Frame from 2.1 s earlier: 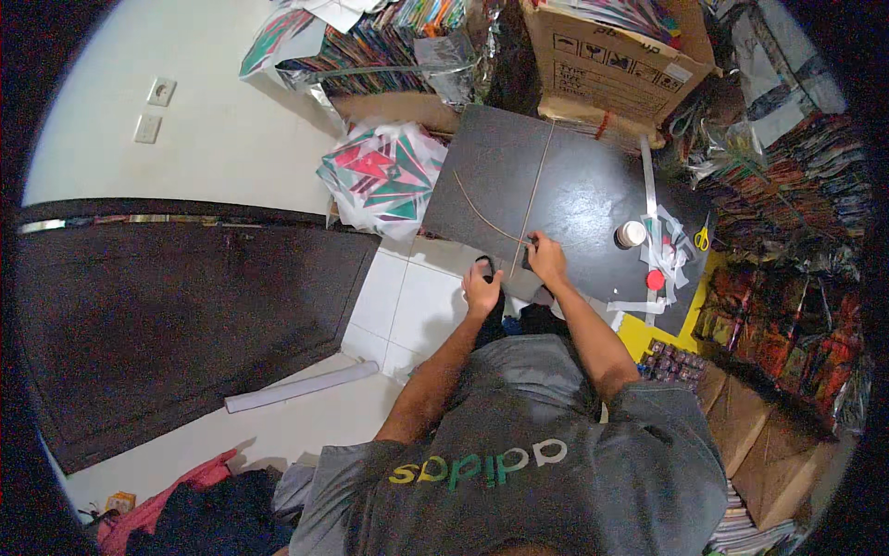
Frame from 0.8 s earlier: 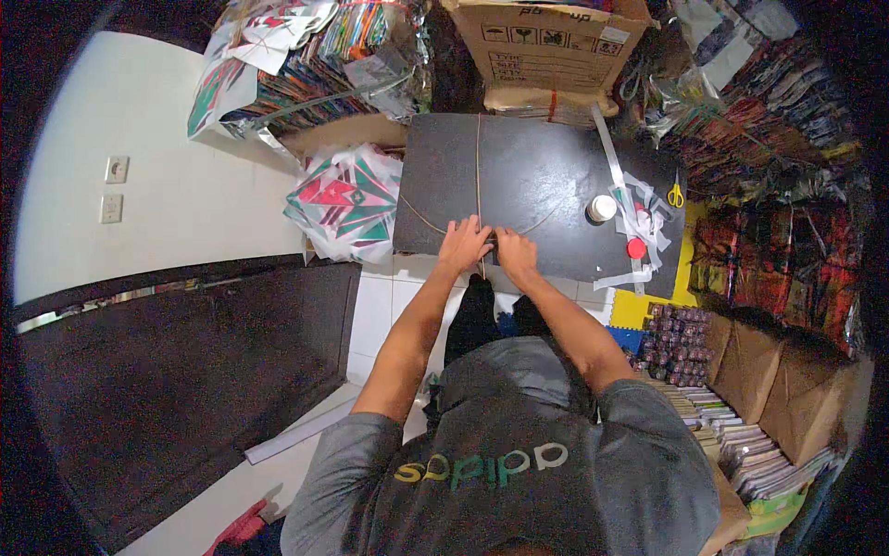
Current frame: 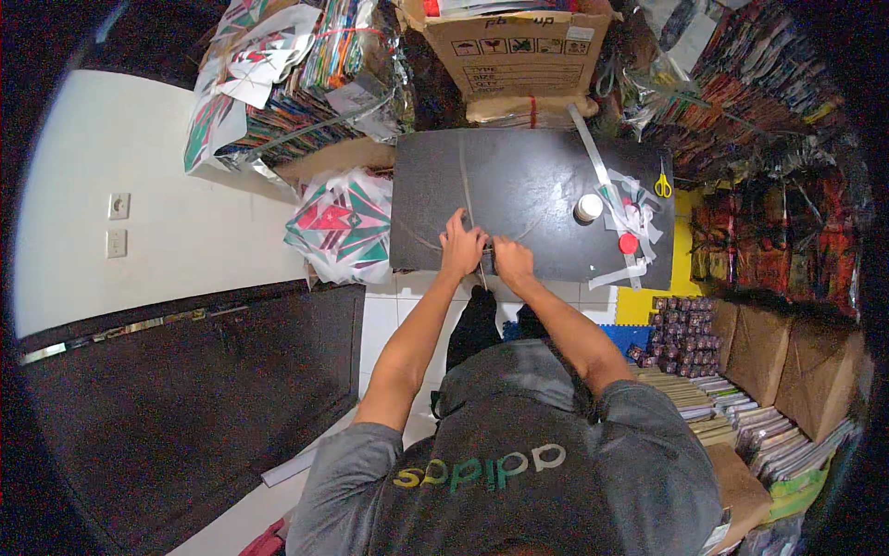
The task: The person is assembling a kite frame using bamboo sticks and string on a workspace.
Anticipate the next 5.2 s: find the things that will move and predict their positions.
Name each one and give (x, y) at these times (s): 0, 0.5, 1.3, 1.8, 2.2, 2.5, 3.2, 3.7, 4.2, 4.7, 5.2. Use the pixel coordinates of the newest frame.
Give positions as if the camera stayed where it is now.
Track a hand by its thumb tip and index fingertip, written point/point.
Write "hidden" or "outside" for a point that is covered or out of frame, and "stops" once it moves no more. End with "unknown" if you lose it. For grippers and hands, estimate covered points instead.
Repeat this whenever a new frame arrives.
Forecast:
yellow-handled scissors: (663, 182) (663, 182) (662, 173) (652, 222) (499, 276) (491, 265) (485, 259) (485, 257) (491, 258) (543, 281) (552, 294)
left hand: (485, 239)/(480, 237) (473, 253)/(469, 253) (462, 261)/(459, 260) (470, 254)/(467, 255) (467, 251)/(466, 251) (465, 253)/(465, 253) (461, 256)/(461, 257) (459, 259)/(459, 260) (459, 257)/(459, 259) (607, 217)/(600, 214) (547, 221)/(543, 214)
right hand: (500, 250)/(499, 246) (513, 236)/(517, 227) (659, 177)/(669, 178) (650, 222)/(650, 212) (502, 270)/(493, 287) (495, 260)/(483, 276) (488, 254)/(477, 268) (487, 252)/(476, 265) (494, 254)/(482, 268) (540, 278)/(533, 285) (546, 292)/(545, 301)

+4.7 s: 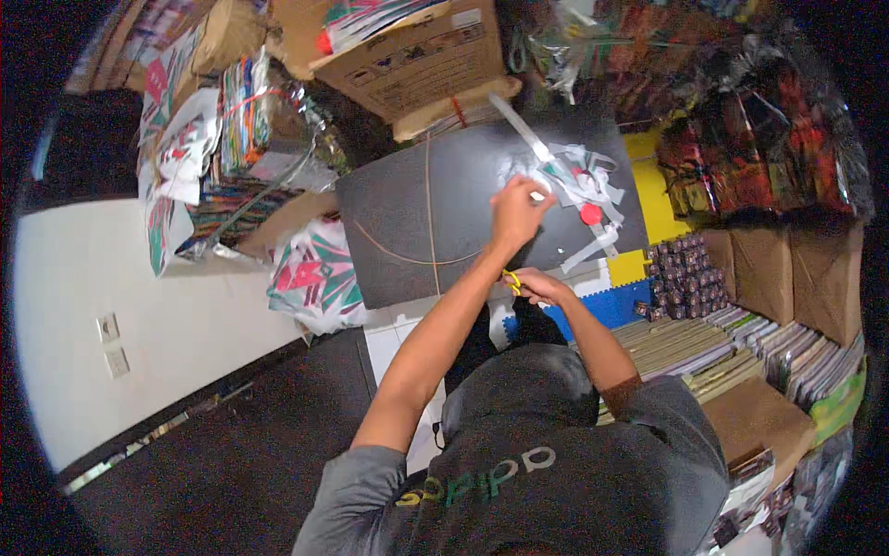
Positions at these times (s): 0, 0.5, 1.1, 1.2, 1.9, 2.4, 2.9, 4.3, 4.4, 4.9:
yellow-handled scissors: (513, 281) (527, 290) (506, 271) (502, 283) (503, 307) (476, 315) (458, 308) (478, 300) (496, 283) (518, 242)
left hand: (553, 200)/(546, 198) (496, 222)/(490, 215) (450, 295)/(452, 293) (457, 298)/(455, 295) (455, 289)/(447, 288) (447, 305)/(446, 304) (447, 309)/(447, 307) (440, 320)/(440, 321) (438, 324)/(436, 323) (438, 298)/(434, 293)
right hand: (509, 278)/(506, 287) (521, 289)/(523, 297) (504, 273)/(510, 278) (502, 285)/(509, 289) (502, 313)/(514, 310) (476, 322)/(482, 314) (453, 308)/(464, 310) (483, 307)/(479, 291) (505, 285)/(503, 271) (460, 285)/(458, 273)

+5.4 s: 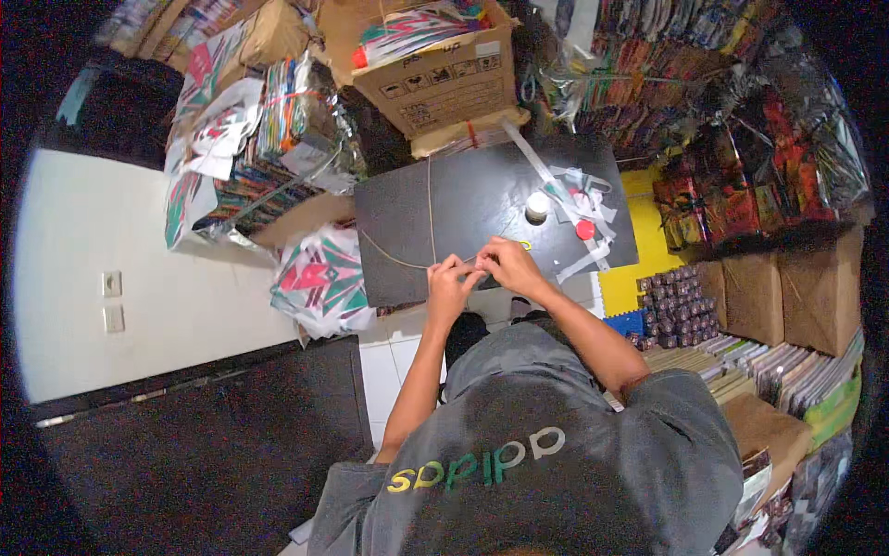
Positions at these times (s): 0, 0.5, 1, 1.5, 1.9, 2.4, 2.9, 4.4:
bamboo kite frame: (433, 256) (441, 256) (445, 261) (403, 254) (349, 244) (364, 254) (355, 248) (371, 317)
left hand: (483, 276)/(478, 267) (442, 293)/(436, 292) (452, 290)/(457, 298) (395, 293)/(404, 293) (325, 269)/(331, 267) (344, 270)/(348, 261) (330, 256)/(333, 242) (324, 304)/(321, 284)
right hand: (484, 263)/(484, 261) (603, 201)/(607, 196) (569, 250)/(570, 245) (474, 251)/(475, 246) (426, 236)/(428, 232) (439, 266)/(444, 264) (470, 252)/(475, 251) (501, 281)/(496, 275)

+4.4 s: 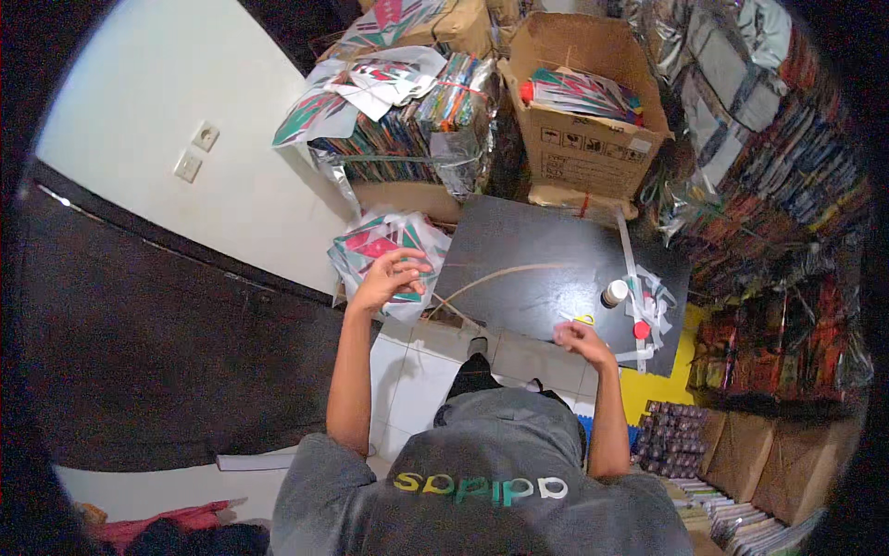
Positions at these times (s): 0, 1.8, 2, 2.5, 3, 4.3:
bamboo kite frame: (450, 307) (415, 203) (400, 206) (398, 204) (393, 201) (400, 189)
left hand: (419, 273)/(423, 256) (377, 183)/(378, 172) (383, 195)/(375, 186) (400, 222)/(420, 228) (382, 193)/(389, 183) (384, 168)/(404, 157)
right hand: (561, 336)/(557, 330) (504, 294)/(502, 293) (494, 285)/(493, 286) (477, 285)/(474, 285) (491, 298)/(487, 295) (491, 336)/(487, 338)

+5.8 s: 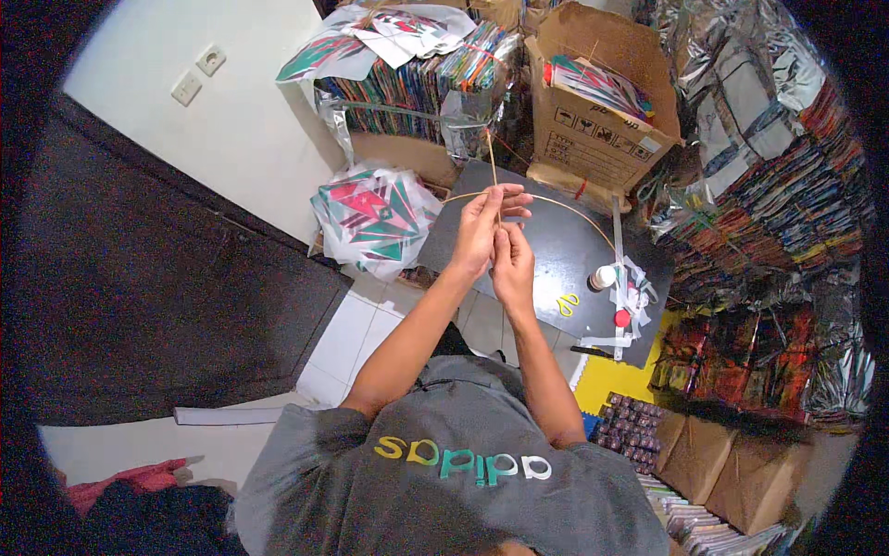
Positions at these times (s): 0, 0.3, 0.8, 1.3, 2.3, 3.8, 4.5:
bamboo kite frame: (497, 203) (502, 208) (501, 210) (494, 204) (492, 197) (495, 180) (502, 176)
left hand: (496, 187)/(519, 191) (501, 197)/(524, 199) (503, 205)/(519, 204) (496, 196)/(511, 197) (489, 186)/(505, 186) (493, 161)/(505, 161) (501, 164)/(513, 166)
right hand: (499, 233)/(491, 235) (505, 226)/(496, 222) (503, 228)/(494, 222) (499, 229)/(487, 228) (494, 231)/(485, 234) (495, 202)/(485, 197) (497, 202)/(491, 199)

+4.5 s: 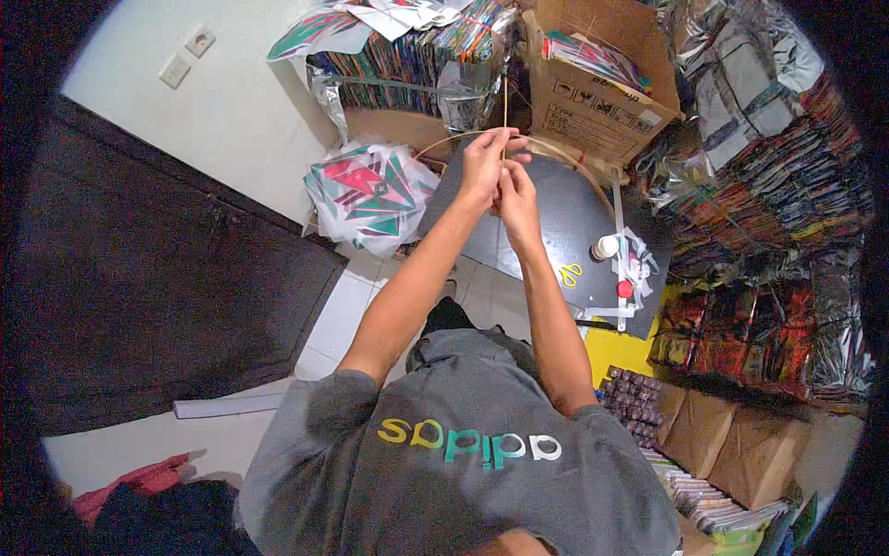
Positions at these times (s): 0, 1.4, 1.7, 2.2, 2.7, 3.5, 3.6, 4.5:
bamboo kite frame: (504, 142) (514, 189) (520, 187) (516, 189) (517, 183) (478, 129) (474, 129) (457, 129)
left hand: (503, 130)/(514, 132) (508, 190)/(515, 183) (509, 204)/(516, 204) (509, 200)/(517, 206) (510, 192)/(519, 202) (476, 121)/(473, 108) (471, 119)/(469, 108) (453, 113)/(461, 106)
right hand: (500, 168)/(493, 165) (533, 204)/(526, 186) (537, 197)/(535, 184) (532, 203)/(527, 186) (536, 200)/(530, 181) (551, 229)/(544, 222) (554, 234)/(548, 226) (483, 256)/(475, 261)

